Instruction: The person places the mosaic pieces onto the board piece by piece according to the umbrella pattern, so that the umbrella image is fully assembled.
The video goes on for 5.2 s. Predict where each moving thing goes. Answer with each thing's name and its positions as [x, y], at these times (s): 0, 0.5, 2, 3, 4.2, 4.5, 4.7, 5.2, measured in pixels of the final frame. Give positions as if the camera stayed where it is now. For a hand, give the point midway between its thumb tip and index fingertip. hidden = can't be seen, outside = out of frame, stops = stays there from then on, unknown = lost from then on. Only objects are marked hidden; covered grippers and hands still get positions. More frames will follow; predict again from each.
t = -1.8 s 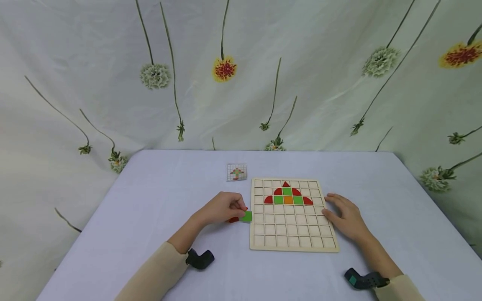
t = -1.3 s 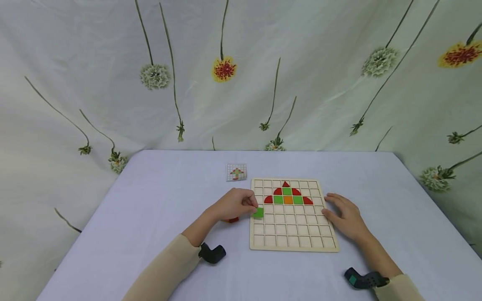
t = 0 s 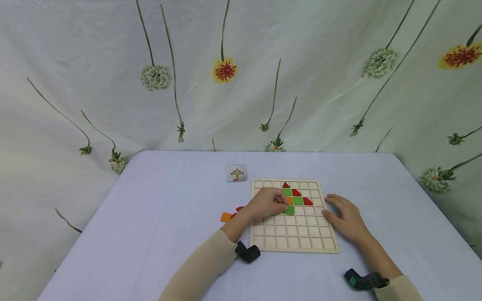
orange square tile: [226, 217] [226, 217] hidden [224, 218] [255, 218] [265, 217] [271, 217] [285, 215]
left hand: [278, 206] [281, 206] [238, 211] [216, 219] [245, 214] [255, 213] [260, 212] [274, 211]

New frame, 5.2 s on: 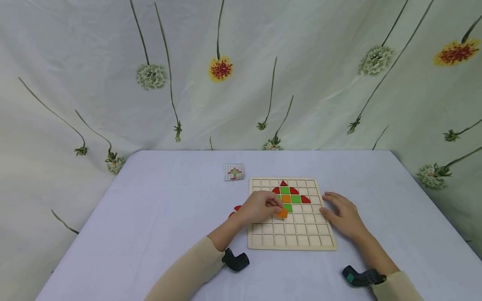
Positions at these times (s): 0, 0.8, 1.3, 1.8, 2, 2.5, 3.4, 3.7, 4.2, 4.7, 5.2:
red quarter-circle tile: [237, 208] [237, 208] [237, 208] [239, 209] [240, 209] [242, 209] [242, 206] [249, 203] [265, 208] [281, 217] [288, 225]
left hand: [272, 209] [279, 214] [275, 213] [255, 209] [249, 207] [234, 205] [234, 206] [241, 202] [257, 207] [273, 214] [281, 220]

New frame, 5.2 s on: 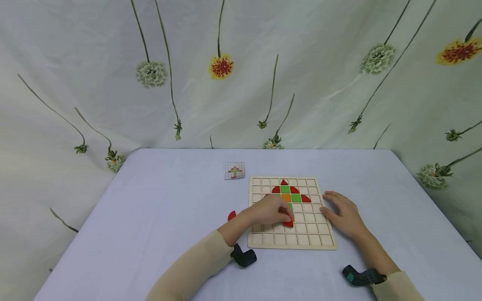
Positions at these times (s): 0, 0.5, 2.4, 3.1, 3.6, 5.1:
left hand: [282, 220] [285, 220] [285, 225] [282, 223] [257, 214] [225, 215]

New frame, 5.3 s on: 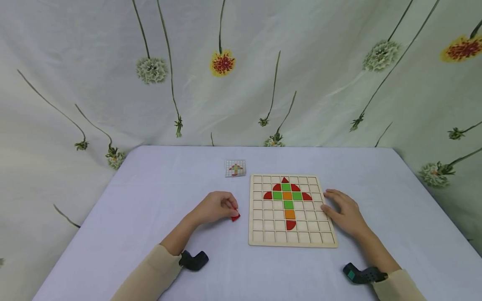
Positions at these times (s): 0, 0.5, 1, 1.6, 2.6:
red quarter-circle tile: [236, 217] [260, 224] [273, 225] [280, 224] [282, 226]
left hand: [228, 213] [249, 219] [263, 221] [269, 220] [274, 223]

